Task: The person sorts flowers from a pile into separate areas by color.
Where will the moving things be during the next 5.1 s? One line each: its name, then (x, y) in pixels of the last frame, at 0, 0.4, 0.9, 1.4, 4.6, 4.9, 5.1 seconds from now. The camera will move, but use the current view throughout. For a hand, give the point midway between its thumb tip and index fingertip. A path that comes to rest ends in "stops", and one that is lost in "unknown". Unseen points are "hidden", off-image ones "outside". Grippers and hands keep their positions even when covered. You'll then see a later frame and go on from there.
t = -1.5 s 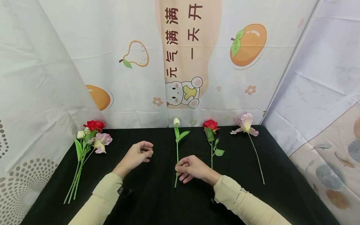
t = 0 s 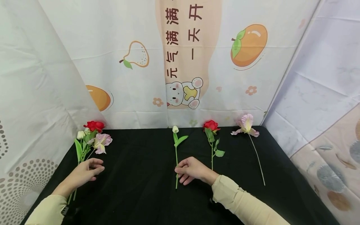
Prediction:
left hand: (104, 166) (95, 166) (90, 167) (92, 166) unknown

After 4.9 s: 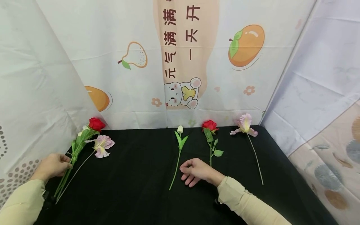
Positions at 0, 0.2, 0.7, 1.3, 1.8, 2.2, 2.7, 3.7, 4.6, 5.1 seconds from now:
red rose: (77, 154) (77, 154) (80, 150) (93, 146) (107, 144) (123, 143) (148, 137) (180, 135) (197, 141) (207, 146)
left hand: (71, 166) (72, 165) (78, 160) (96, 158) (109, 160) (125, 159) (151, 152) (186, 147) (192, 155) (184, 164)
right hand: (183, 171) (183, 171) (184, 171) (185, 172) (186, 172) (186, 173) (184, 175) (189, 173) (207, 175) (220, 177)

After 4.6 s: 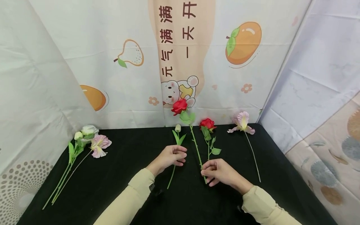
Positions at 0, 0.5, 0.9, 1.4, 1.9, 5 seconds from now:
red rose: (195, 139) (205, 144) (213, 151) (214, 153) stops
left hand: (189, 154) (182, 163) (177, 170) (176, 173) (175, 173) (84, 170)
right hand: (205, 174) (218, 175) (226, 173) (221, 173) (219, 172) (212, 161)

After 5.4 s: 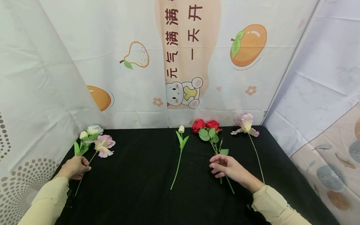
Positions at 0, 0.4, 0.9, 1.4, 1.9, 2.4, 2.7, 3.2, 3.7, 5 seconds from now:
pink iris: (90, 162) (90, 162) (90, 162) (101, 160) (127, 152) (152, 144) (165, 144) (181, 143) (189, 143) (204, 144)
right hand: (215, 164) (214, 165) (214, 164) (214, 164) (211, 166) (203, 165) (198, 166) (194, 166) (194, 168) (208, 164)

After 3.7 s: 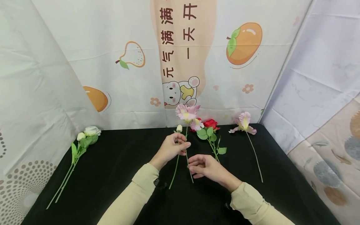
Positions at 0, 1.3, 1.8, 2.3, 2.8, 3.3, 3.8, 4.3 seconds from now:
pink iris: (186, 142) (201, 143) (220, 138) (242, 138) (255, 137) (257, 142) (259, 144) (260, 144)
left hand: (192, 143) (201, 144) (189, 148) (172, 150) (163, 151) (147, 155) (132, 161) (121, 168)
right hand: (192, 167) (206, 163) (224, 157) (241, 154) (251, 154) (256, 154) (261, 156) (262, 154)

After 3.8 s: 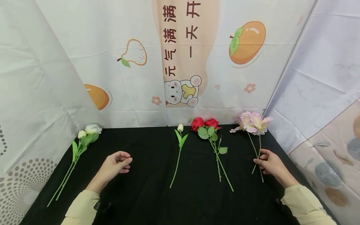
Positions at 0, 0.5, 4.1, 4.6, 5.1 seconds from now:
left hand: (133, 160) (122, 167) unknown
right hand: (262, 156) (263, 154) (249, 153) (246, 153) (241, 153)

